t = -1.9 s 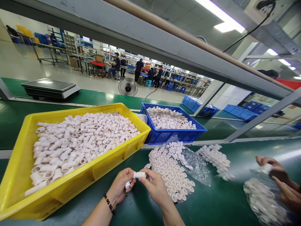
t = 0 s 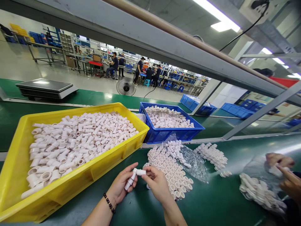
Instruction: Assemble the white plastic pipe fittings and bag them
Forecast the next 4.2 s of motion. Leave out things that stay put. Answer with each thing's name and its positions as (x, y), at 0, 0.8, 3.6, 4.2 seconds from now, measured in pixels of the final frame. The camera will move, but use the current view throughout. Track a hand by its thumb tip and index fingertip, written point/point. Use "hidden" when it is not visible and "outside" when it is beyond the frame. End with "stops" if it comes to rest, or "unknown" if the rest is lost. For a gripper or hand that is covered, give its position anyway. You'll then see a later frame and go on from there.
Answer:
white pipe fitting: (141, 172) (140, 172) (149, 183) (149, 183)
small white plastic insert: (128, 185) (131, 183) (133, 165) (132, 164)
left hand: (134, 172)/(137, 164) (134, 169)/(137, 177) (130, 163)/(131, 164) (130, 164)/(130, 165)
right hand: (142, 174)/(142, 171) (145, 174)/(141, 172) (151, 122)/(152, 121) (151, 130)/(147, 124)

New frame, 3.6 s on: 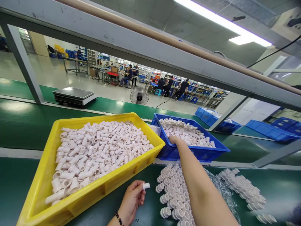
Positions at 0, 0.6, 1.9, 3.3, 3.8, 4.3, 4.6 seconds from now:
white pipe fitting: hidden (163, 153) (175, 225) hidden hidden hidden hidden
right hand: (165, 136)/(166, 135) (169, 148)/(165, 141) outside/(179, 223) (152, 219)/(152, 192) outside outside outside

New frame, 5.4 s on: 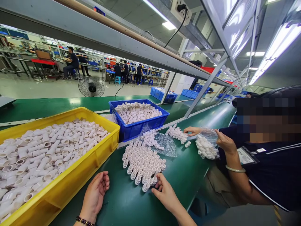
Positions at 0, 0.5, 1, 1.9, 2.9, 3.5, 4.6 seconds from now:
three white pipe fittings: (150, 184) (147, 189) (140, 202) (141, 205) stops
white pipe fitting: hidden hidden hidden (137, 190) (140, 200) stops
pair of white pipe fittings: hidden hidden hidden (134, 177) (138, 178) (142, 192) (144, 196)
pair of white pipe fittings: hidden hidden hidden hidden hidden (138, 170) (141, 179)
left hand: (104, 173)/(107, 172) (105, 173)/(108, 173) (106, 173)/(109, 172) (119, 185)/(130, 183) (127, 176)/(133, 170) (128, 179)/(137, 182) (132, 180)/(137, 173)
right hand: (156, 189)/(154, 179) (148, 197)/(146, 188) (149, 215)/(142, 202) (145, 188)/(138, 187) (148, 179)/(140, 176) (149, 182)/(139, 189) (149, 185)/(143, 176)

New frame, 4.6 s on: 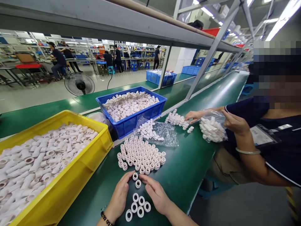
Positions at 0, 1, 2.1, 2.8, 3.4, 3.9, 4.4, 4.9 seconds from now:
pair of white pipe fittings: (137, 180) (139, 192) hidden hidden hidden hidden hidden hidden
pair of white pipe fittings: (145, 170) (145, 181) (145, 194) hidden hidden hidden hidden hidden
pair of white pipe fittings: hidden (154, 166) (153, 170) (147, 188) (147, 188) hidden hidden hidden
pair of white pipe fittings: hidden hidden hidden (143, 165) (142, 170) (140, 186) (140, 186) hidden
pair of white pipe fittings: hidden hidden hidden hidden hidden (129, 166) (132, 171) (136, 186)
left hand: (127, 183)/(133, 173) (131, 189)/(137, 172) (124, 183)/(133, 173) (124, 181)/(132, 172) (125, 181)/(131, 170) (114, 177)/(121, 171) (118, 175)/(123, 166) (123, 179)/(132, 175)
right hand: (146, 185)/(140, 176) (153, 177)/(147, 176) (163, 168)/(155, 166) (161, 167)/(151, 168) (153, 164)/(142, 165) (154, 168)/(140, 173) (152, 166)/(138, 166) (151, 169)/(137, 181)

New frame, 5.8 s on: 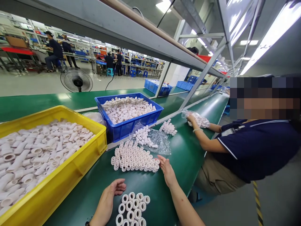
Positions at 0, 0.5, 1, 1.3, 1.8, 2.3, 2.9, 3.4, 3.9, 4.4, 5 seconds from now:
pair of white pipe fittings: (157, 164) (153, 183) (146, 191) (146, 191) hidden hidden hidden hidden hidden hidden hidden
pair of white pipe fittings: hidden hidden (152, 166) (151, 170) (148, 188) (147, 188) hidden hidden hidden hidden hidden
pair of white pipe fittings: hidden hidden hidden hidden (148, 166) (147, 169) (139, 182) (133, 191) hidden hidden hidden
pair of white pipe fittings: hidden hidden hidden hidden hidden hidden hidden hidden (143, 165) (140, 176) (136, 189)
right hand: (167, 159)/(158, 156) (167, 173)/(155, 171) (168, 165)/(161, 161) (164, 164)/(155, 161) (161, 177)/(151, 174) (160, 161)/(152, 160) (156, 177)/(142, 175) (153, 184)/(134, 185) (158, 165)/(150, 164) (152, 169)/(142, 171) (150, 163)/(143, 160)

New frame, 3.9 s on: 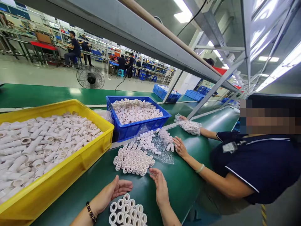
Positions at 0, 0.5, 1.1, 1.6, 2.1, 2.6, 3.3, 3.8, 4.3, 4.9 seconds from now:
pair of white pipe fittings: (144, 170) (140, 181) (135, 194) hidden hidden hidden hidden hidden hidden hidden
pair of white pipe fittings: hidden hidden (138, 170) (134, 181) (132, 186) (130, 190) (130, 190) hidden hidden hidden
pair of white pipe fittings: hidden hidden hidden hidden hidden (131, 169) (129, 173) (125, 186) (123, 192) hidden
left hand: (118, 174)/(132, 183) (118, 172)/(129, 176) (120, 174)/(130, 176) (120, 174)/(131, 176) (120, 176)/(130, 176) (117, 172)/(124, 178) (118, 172)/(126, 170) (118, 174)/(126, 181) (112, 170)/(119, 174) (111, 168)/(120, 171)
right hand: (160, 173)/(152, 170) (153, 175)/(142, 176) (152, 169)/(145, 165) (149, 173)/(138, 174) (145, 180)/(132, 182) (148, 171)/(139, 169) (143, 172)/(132, 170) (141, 176)/(127, 181) (150, 168)/(142, 166) (143, 163)/(132, 163)

